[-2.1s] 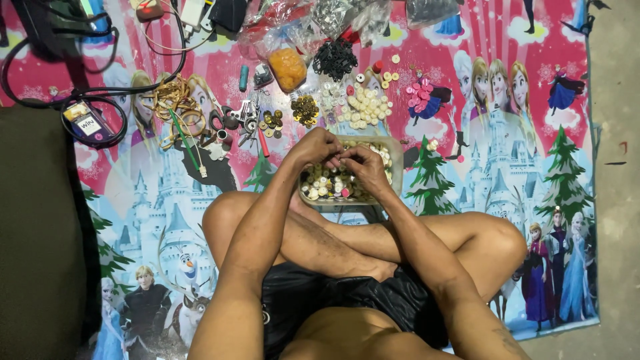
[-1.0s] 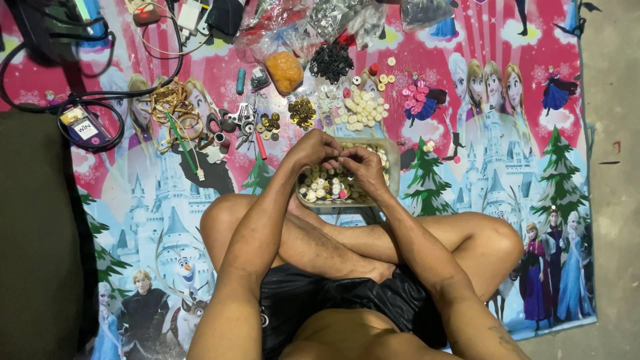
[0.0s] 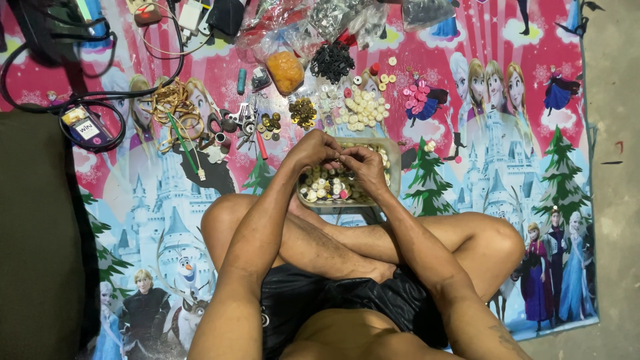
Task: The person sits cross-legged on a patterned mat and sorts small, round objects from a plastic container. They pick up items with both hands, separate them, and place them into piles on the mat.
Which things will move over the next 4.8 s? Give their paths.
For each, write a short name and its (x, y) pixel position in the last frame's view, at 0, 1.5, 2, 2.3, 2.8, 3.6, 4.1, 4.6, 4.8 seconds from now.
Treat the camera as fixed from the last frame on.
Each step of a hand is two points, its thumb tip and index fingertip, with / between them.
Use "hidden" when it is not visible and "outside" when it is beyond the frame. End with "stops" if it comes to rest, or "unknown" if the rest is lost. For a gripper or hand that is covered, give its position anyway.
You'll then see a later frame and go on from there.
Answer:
left hand: (341, 156)/(343, 153) (338, 152)/(340, 152) (337, 152)/(337, 151) (336, 151)/(337, 151) (335, 152)/(336, 151) (336, 151)/(336, 150) (336, 151)/(337, 150) (335, 151)/(336, 150) (334, 144)/(335, 144)
right hand: (341, 157)/(342, 152) (341, 155)/(340, 151) (335, 157)/(333, 153) (336, 158)/(334, 153) (336, 158)/(334, 153) (337, 157)/(335, 153) (335, 158)/(333, 153) (335, 157)/(333, 153) (353, 149)/(352, 145)

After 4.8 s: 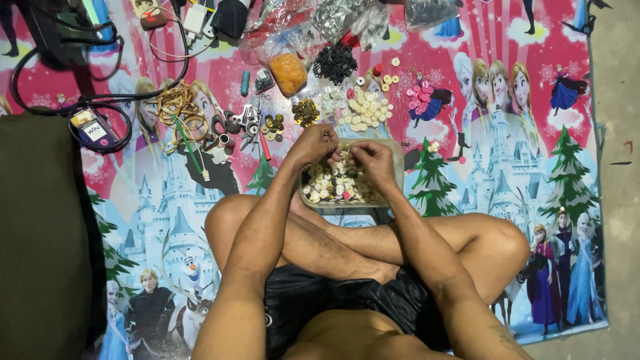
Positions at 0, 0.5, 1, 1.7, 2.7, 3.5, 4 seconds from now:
left hand: (336, 145)/(338, 145) (329, 128)/(332, 125) (330, 130)/(333, 126) (330, 132)/(336, 129) stops
right hand: (355, 150)/(354, 146) (351, 169)/(346, 164) (375, 154)/(369, 148) (351, 168)/(349, 163) (332, 191)/(330, 186) (349, 182)/(348, 179) (354, 177)/(355, 178)

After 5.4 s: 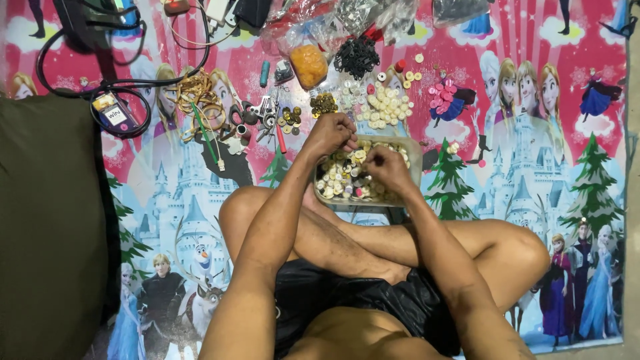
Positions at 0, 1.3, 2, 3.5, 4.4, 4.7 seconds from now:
left hand: (351, 133)/(356, 131) (363, 139)/(369, 149) (361, 140)/(363, 140) (349, 119)/(353, 115) stops
right hand: (366, 169)/(366, 164) (365, 152)/(368, 146) (390, 153)/(387, 148) (368, 162)/(362, 161) (345, 172)/(338, 167) (355, 171)/(352, 161)

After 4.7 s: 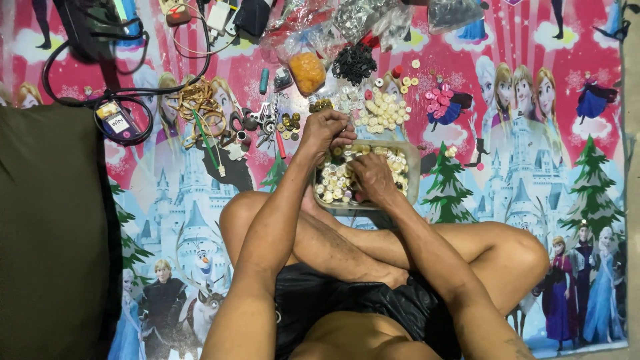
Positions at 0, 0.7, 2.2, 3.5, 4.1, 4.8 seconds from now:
left hand: (346, 121)/(347, 118) (346, 123)/(349, 121) (347, 122)/(349, 120) (347, 122)/(349, 119) (346, 122)/(349, 119) (350, 164)/(356, 166)
right hand: (353, 174)/(350, 164) (339, 193)/(330, 183) (332, 190)/(323, 187) (343, 179)/(334, 175) (366, 169)/(356, 165) (374, 169)/(369, 169)

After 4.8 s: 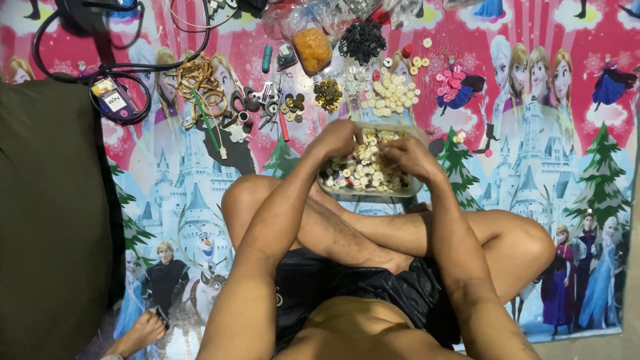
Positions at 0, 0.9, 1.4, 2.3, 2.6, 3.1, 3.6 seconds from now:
left hand: (356, 148)/(362, 149) (361, 178)/(368, 181) (360, 176)/(363, 179) (357, 167)/(364, 169) (366, 140)/(369, 142) (369, 149)/(372, 150) (371, 137)/(374, 144)
right hand: (382, 154)/(376, 153) (376, 156)/(370, 159) (388, 187)/(378, 184) (384, 167)/(384, 169) (381, 166)/(379, 163) (378, 157)/(379, 156) (385, 158)/(386, 155)

